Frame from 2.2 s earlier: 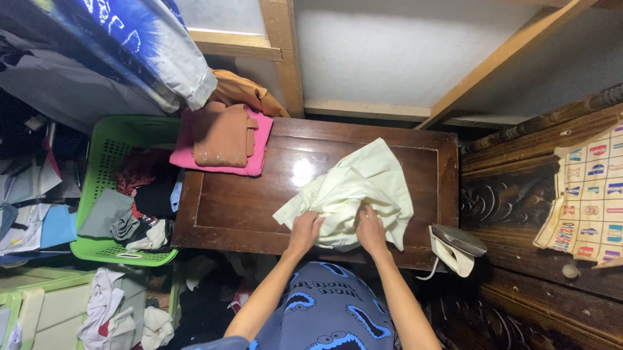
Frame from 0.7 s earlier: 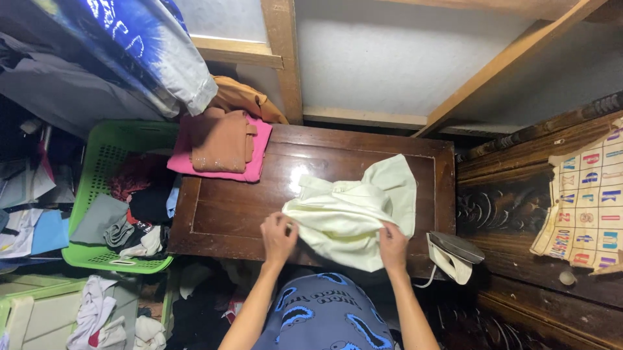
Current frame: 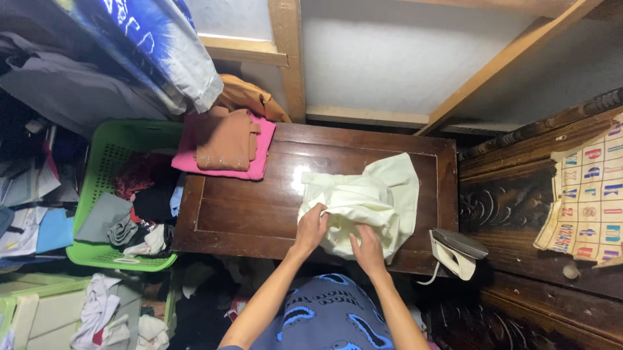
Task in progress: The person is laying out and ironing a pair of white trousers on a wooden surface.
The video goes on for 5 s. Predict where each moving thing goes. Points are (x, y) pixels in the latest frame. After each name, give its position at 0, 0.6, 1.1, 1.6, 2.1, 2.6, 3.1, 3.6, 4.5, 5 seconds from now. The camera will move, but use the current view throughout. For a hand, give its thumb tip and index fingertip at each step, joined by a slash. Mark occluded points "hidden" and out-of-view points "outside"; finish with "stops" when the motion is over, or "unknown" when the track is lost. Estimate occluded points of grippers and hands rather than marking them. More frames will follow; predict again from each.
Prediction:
cream-white trousers: (362, 205) (354, 212) (331, 221) (339, 226) (317, 229) (319, 227) (307, 228) (296, 225) (298, 223) (305, 219)
left hand: (326, 214)/(325, 208) (310, 201)/(307, 194) (264, 196)/(262, 195) (315, 226)/(316, 216) (257, 216)/(259, 211) (285, 232)/(285, 215) (262, 210)/(261, 206) (264, 222)/(267, 220) (254, 220)/(255, 216) (300, 231)/(293, 209)
right hand: (352, 235)/(356, 226) (369, 230)/(368, 218) (387, 233)/(382, 223) (367, 243)/(361, 241) (384, 241)/(378, 234) (321, 240)/(320, 231) (328, 236)/(329, 234) (339, 233)/(340, 225) (348, 218)/(347, 219) (360, 231)/(355, 230)

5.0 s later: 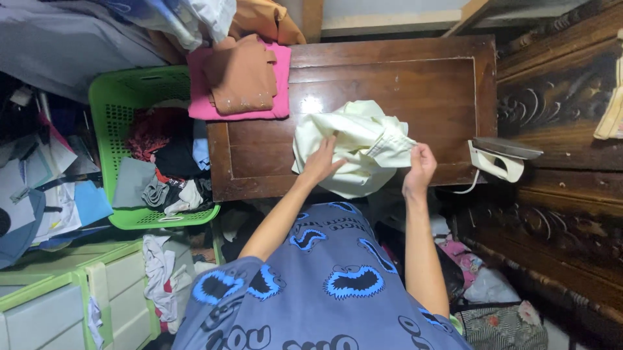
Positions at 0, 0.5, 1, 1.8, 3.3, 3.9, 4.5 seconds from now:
cream-white trousers: (352, 146) (361, 153) (361, 157) (361, 155) (349, 151) (409, 89) (334, 122)
left hand: (346, 160)/(334, 140) (336, 173)/(327, 158) (316, 144)/(314, 144) (304, 139)/(295, 141) (293, 128)/(289, 115) (343, 11)/(344, 11) (225, 95)/(220, 92)
right hand: (416, 146)/(410, 147) (441, 158)/(436, 157) (446, 164)/(444, 163) (454, 154)/(455, 153) (421, 168)/(414, 164) (605, 110)/(598, 90) (357, 206)/(345, 185)

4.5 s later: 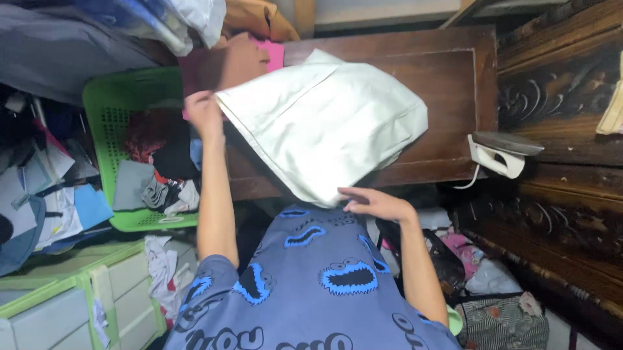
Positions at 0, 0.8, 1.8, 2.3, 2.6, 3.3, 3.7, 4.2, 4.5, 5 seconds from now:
cream-white trousers: (329, 122) (323, 123) (331, 128) (325, 130) (321, 139) (337, 135) (368, 98) (343, 105) (318, 143) (328, 148)
left hand: (216, 96)/(210, 93) (308, 170)/(305, 165) (235, 150)/(222, 146) (249, 181)/(242, 182) (257, 177)/(265, 173) (227, 167)/(236, 164) (203, 86)/(213, 85) (208, 185)/(216, 173) (240, 207)/(243, 206) (239, 212)/(241, 218)
right hand: (355, 208)/(343, 187) (391, 162)/(392, 161) (480, 140)/(471, 145) (438, 150)/(428, 157) (434, 166)/(432, 165) (476, 138)/(471, 133) (564, 59)/(565, 46) (523, 119)/(536, 103) (450, 147)/(454, 144) (457, 174)/(461, 171)

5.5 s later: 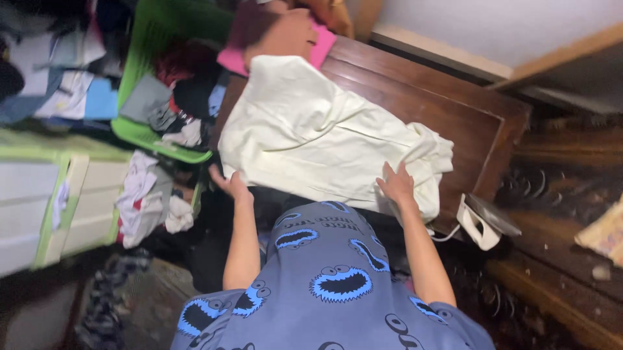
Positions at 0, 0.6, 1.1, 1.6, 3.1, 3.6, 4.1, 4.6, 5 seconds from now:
cream-white trousers: (326, 141) (341, 139) (325, 132) (325, 134) (322, 120) (341, 125) (348, 132) (351, 134) (369, 140)
left hand: (236, 171)/(214, 165) (241, 161)/(246, 166) (237, 152)/(232, 151) (231, 152)/(223, 148) (227, 135)/(222, 136) (286, 149)/(281, 129) (309, 142)/(287, 126) (350, 120)/(352, 94) (346, 107)/(341, 84)
right hand: (377, 181)/(387, 162) (374, 140)/(391, 125) (270, 90)/(271, 54) (283, 91)/(294, 88) (346, 113)/(352, 102) (400, 205)/(418, 201) (450, 168)/(458, 165) (458, 156)/(459, 158) (520, 168)/(521, 172)

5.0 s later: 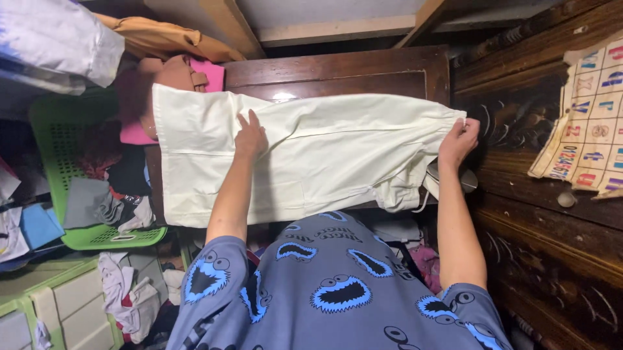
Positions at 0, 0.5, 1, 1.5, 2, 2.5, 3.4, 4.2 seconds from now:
cream-white trousers: (297, 154) (297, 156) (299, 161) (290, 163) (290, 159) (298, 159) (279, 163) (276, 169)
left hand: (263, 129)/(248, 109) (257, 164)/(241, 147) (271, 193)/(245, 178) (340, 215)/(347, 187) (246, 203)/(222, 202) (202, 218)/(205, 224) (166, 222)/(171, 219) (311, 206)/(316, 196)
right hand: (459, 119)/(462, 122) (422, 135)/(434, 124) (395, 195)/(400, 190) (436, 200)/(443, 196) (401, 207)/(423, 207) (403, 206)/(423, 221) (398, 207)/(393, 195) (395, 196)/(404, 186)

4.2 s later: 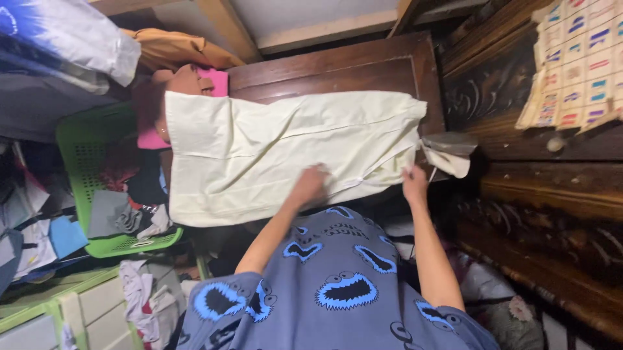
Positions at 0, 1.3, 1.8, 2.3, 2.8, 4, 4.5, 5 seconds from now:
cream-white trousers: (287, 154) (305, 132) (303, 126) (296, 136) (287, 134) stops
left hand: (325, 185)/(329, 176) (418, 147)/(410, 131) (407, 125)/(403, 121) (400, 138)/(407, 129) (395, 164)/(399, 152) (405, 133)/(403, 126) (408, 143)/(404, 139) (410, 144)/(408, 145)
right hand: (407, 167)/(416, 157) (439, 182)/(437, 179) (439, 180)/(437, 180) (426, 174)/(423, 171) (416, 171)/(415, 167) (418, 156)/(420, 153) (418, 149)/(419, 146) (416, 145)/(421, 142)

